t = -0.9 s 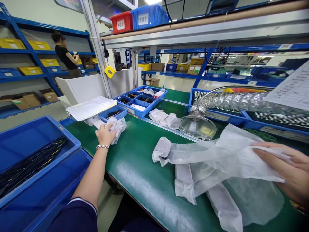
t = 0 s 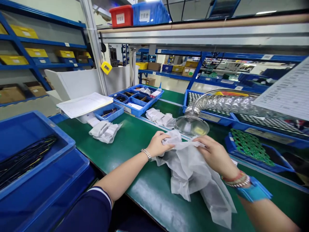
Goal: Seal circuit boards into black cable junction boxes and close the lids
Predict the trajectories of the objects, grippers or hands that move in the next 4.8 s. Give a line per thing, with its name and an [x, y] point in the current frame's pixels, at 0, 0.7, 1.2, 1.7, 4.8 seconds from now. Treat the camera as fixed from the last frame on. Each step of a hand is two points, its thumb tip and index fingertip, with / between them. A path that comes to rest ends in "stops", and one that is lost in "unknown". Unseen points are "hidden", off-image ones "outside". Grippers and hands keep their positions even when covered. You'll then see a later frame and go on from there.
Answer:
bunch of white plastic sleeves: [192, 168] [218, 162] [213, 160] [213, 150] [237, 172]
single white plastic sleeve: [111, 132] [125, 132] [143, 135] [167, 123] hidden
left hand: [174, 146]/[171, 138] [122, 136]/[123, 129] [141, 135]/[141, 136] [168, 109]/[164, 112] unknown
right hand: [196, 145]/[190, 144] [236, 142]/[239, 138] [246, 145]/[248, 138] [252, 112]/[255, 110] [232, 172]/[224, 170]

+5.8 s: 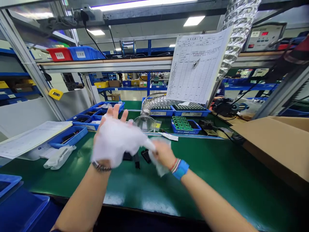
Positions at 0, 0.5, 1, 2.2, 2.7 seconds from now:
bunch of white plastic sleeves: [130, 140] [152, 160] [158, 157] [157, 214] [154, 203]
left hand: [106, 118]/[116, 113] [144, 156]/[148, 154] [150, 159]/[151, 156] [165, 218]/[171, 211] [152, 196]/[158, 195]
right hand: [155, 150]/[150, 146] [164, 162]/[158, 163] [165, 167]/[154, 159] unknown

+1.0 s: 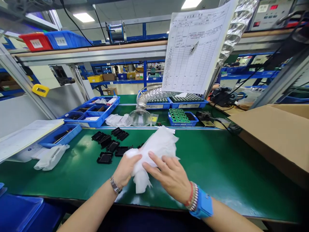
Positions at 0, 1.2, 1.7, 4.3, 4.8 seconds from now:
bunch of white plastic sleeves: [152, 155] [151, 215] [146, 205] hidden hidden
left hand: [144, 157]/[146, 153] [158, 219]/[165, 210] [145, 198]/[151, 196] [130, 177]/[133, 163] [114, 162]/[114, 158]

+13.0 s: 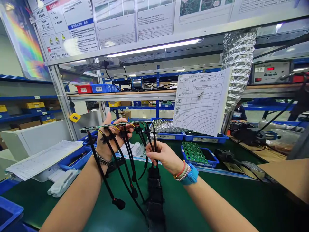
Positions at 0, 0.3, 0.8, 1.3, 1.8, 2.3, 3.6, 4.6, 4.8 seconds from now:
bunch of circuit boards with black cables: [121, 128] [124, 127] [123, 128] [127, 127] [125, 127] [123, 135] [100, 141] [139, 161] [156, 195]
left hand: [111, 114]/[125, 121] [116, 115]/[129, 122] [116, 115]/[128, 122] [119, 114]/[131, 121] [120, 113]/[130, 120] [121, 117]/[132, 124] [100, 184]/[102, 178] [124, 162]/[130, 156] [110, 174]/[123, 170]
right hand: [146, 154]/[147, 149] [144, 149]/[145, 140] [146, 148]/[149, 147] [137, 159]/[134, 146] [135, 167]/[133, 159] [126, 158]/[132, 161] [141, 149]/[141, 154] [170, 157]/[169, 168] [199, 193]/[211, 200]

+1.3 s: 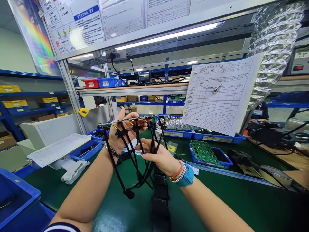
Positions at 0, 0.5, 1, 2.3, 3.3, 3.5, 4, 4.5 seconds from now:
bunch of circuit boards with black cables: [133, 122] [130, 123] [126, 132] [102, 138] [138, 157] [161, 188] [162, 222] [155, 211]
round green circuit board with two cables: hidden hidden hidden hidden hidden [160, 158] [163, 188] [161, 186]
round green circuit board with two cables: hidden hidden hidden hidden hidden [160, 168] [162, 201] [159, 198]
left hand: [124, 108]/[137, 116] [125, 108]/[136, 115] [127, 112]/[138, 119] [107, 176]/[109, 171] [129, 158]/[136, 152] [116, 168]/[129, 165] [121, 196]/[134, 192] [148, 194]/[147, 197]
right hand: [143, 156]/[140, 142] [140, 165]/[138, 156] [131, 155]/[138, 158] [147, 146]/[147, 151] [179, 156]/[178, 168] [209, 196]/[224, 205] outside [164, 187]/[165, 183]

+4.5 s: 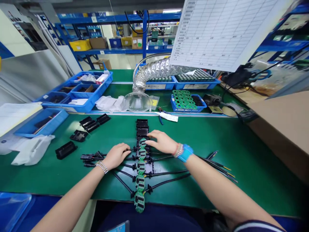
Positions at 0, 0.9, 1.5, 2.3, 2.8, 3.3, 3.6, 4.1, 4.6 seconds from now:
round green circuit board with two cables: [143, 142] [145, 136] [142, 122] [141, 124] stops
round green circuit board with two cables: [142, 153] [142, 153] [142, 153] [142, 153] [142, 153] [138, 161] [138, 148] [141, 132] [140, 132]
left hand: [131, 150]/[130, 152] [128, 140]/[127, 143] [127, 119]/[126, 120] [127, 128]/[127, 130] [124, 141]/[126, 138] [126, 163]/[125, 164] [116, 153]/[118, 151] [125, 131]/[124, 132] [125, 134]/[124, 134]
right hand: [146, 142]/[147, 137] [161, 138]/[159, 140] [155, 123]/[155, 124] [166, 127]/[162, 126] [147, 147]/[147, 145] [138, 168]/[139, 160] [166, 150]/[162, 150] [161, 131]/[162, 134] [176, 132]/[172, 132]

